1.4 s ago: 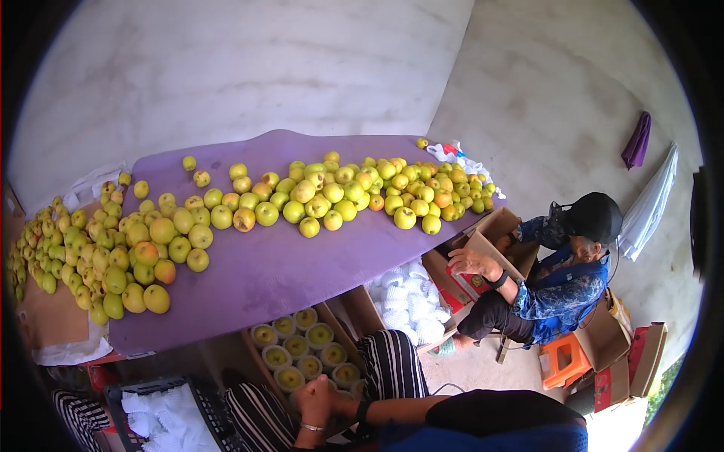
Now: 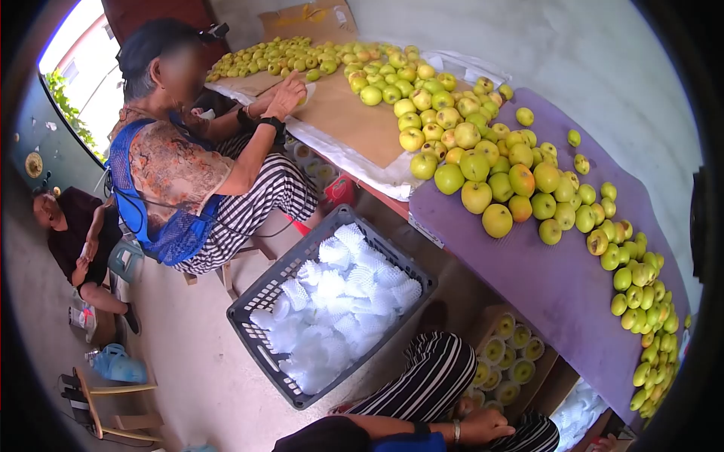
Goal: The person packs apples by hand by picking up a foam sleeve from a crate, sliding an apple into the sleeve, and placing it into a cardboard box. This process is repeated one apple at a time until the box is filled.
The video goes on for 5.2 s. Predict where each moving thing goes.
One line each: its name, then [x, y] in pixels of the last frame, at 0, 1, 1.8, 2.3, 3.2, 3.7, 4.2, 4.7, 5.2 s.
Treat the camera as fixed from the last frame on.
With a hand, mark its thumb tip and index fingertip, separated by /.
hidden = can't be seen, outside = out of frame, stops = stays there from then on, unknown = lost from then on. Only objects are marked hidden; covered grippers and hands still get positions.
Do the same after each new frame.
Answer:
white foam net sleeve: hidden [489, 399] [496, 400] [496, 398] [493, 376] [493, 373] [496, 382] [494, 392] [509, 392]
yellow-green apple: [497, 220] [497, 220] [497, 220] [497, 220] [496, 218] [516, 243] [537, 406] [499, 407] [500, 396]
left hand: [511, 429]/[491, 433] [494, 401]/[501, 390] [493, 397]/[492, 397] [492, 392]/[489, 392] [488, 373]/[484, 372] [488, 368]/[484, 366] [491, 376]/[488, 374] [493, 393]/[490, 391] [491, 396]/[492, 393]
right hand: [460, 400]/[463, 396] [468, 414]/[476, 410] [495, 405]/[500, 401] [500, 404]/[504, 395] [488, 228]/[515, 214] [514, 242]/[516, 235] [543, 427]/[542, 398] [505, 424]/[505, 400] [488, 411]/[510, 392]

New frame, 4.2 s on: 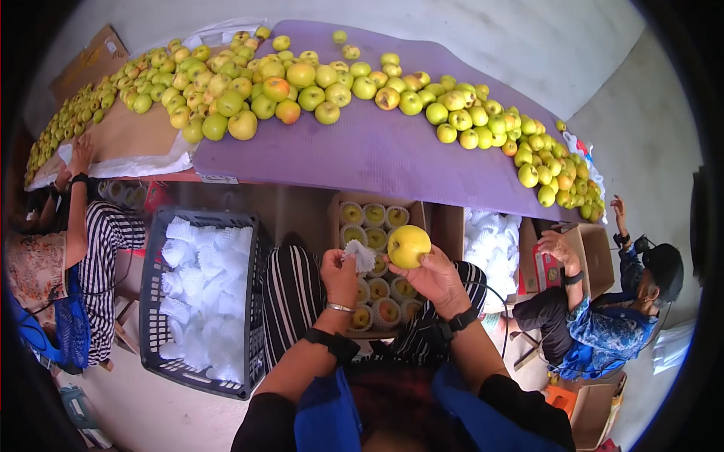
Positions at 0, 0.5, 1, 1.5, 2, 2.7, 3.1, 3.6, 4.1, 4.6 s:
white foam net sleeve: [360, 255] [365, 264] [383, 257] [386, 264] [375, 260] [379, 256] [377, 263] [382, 267] [387, 273] [378, 263]
yellow-green apple: [408, 246] [383, 273] [384, 267] [388, 269] [371, 266] [371, 263] [367, 268] [371, 270] [378, 274] [373, 267]
left hand: [351, 254]/[347, 254] [366, 266]/[361, 266] [367, 270]/[365, 267] [373, 281]/[371, 278] [369, 268]/[363, 257] [376, 269]/[362, 253] [374, 269]/[365, 255] [374, 271]/[368, 259] [384, 276]/[377, 256] [371, 271]/[365, 258]
right hand: [426, 257]/[403, 236] [396, 281]/[380, 264] [379, 284]/[387, 257] [382, 282]/[398, 254] [390, 283]/[402, 254] [389, 279]/[393, 267] [401, 268]/[408, 252] [405, 264]/[409, 260] [403, 263]/[400, 259] [384, 279]/[383, 269]

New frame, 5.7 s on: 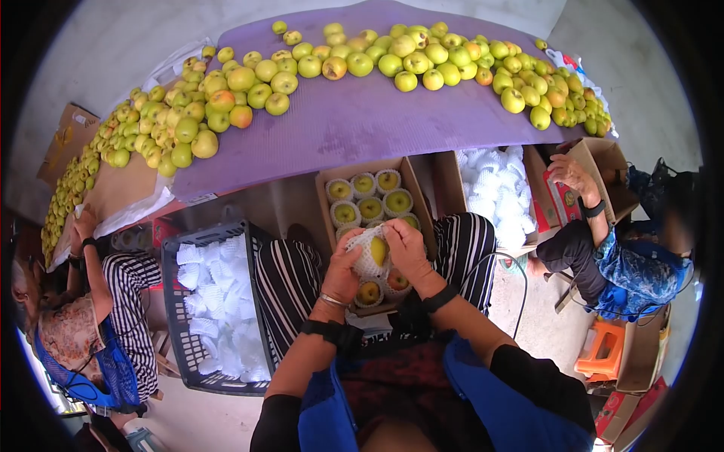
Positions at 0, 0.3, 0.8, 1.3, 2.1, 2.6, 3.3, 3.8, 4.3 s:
white foam net sleeve: [369, 253] [364, 250] [365, 243] [352, 245] [521, 231] [399, 210] [336, 188] [331, 193] [332, 195]
yellow-green apple: [372, 251] [365, 244] [363, 238] [352, 240] [526, 229] [404, 208] [338, 185] [332, 191] hidden
left hand: [359, 247]/[363, 230] [342, 242]/[351, 227] [336, 237]/[359, 227] [329, 237]/[350, 226] [309, 242]/[330, 247] [309, 244]/[327, 249] [321, 239]/[334, 242] [324, 237]/[336, 241] [331, 235]/[341, 239]
right hand: [384, 233]/[384, 228] [381, 231]/[377, 233] [391, 237]/[382, 228] [383, 241]/[379, 239] [525, 236]/[526, 208] [403, 209]/[402, 187] [334, 176]/[343, 166] [329, 188]/[332, 177] [332, 190]/[334, 179]

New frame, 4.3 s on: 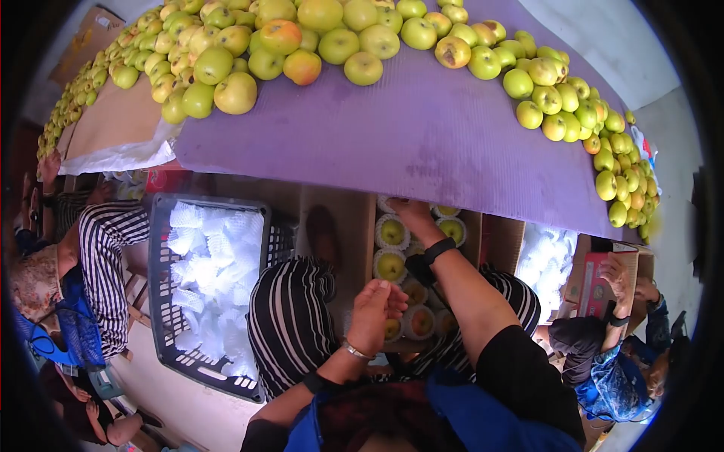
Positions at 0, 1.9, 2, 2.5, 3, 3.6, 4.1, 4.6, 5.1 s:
white foam net sleeve: [386, 205] [402, 206] stops

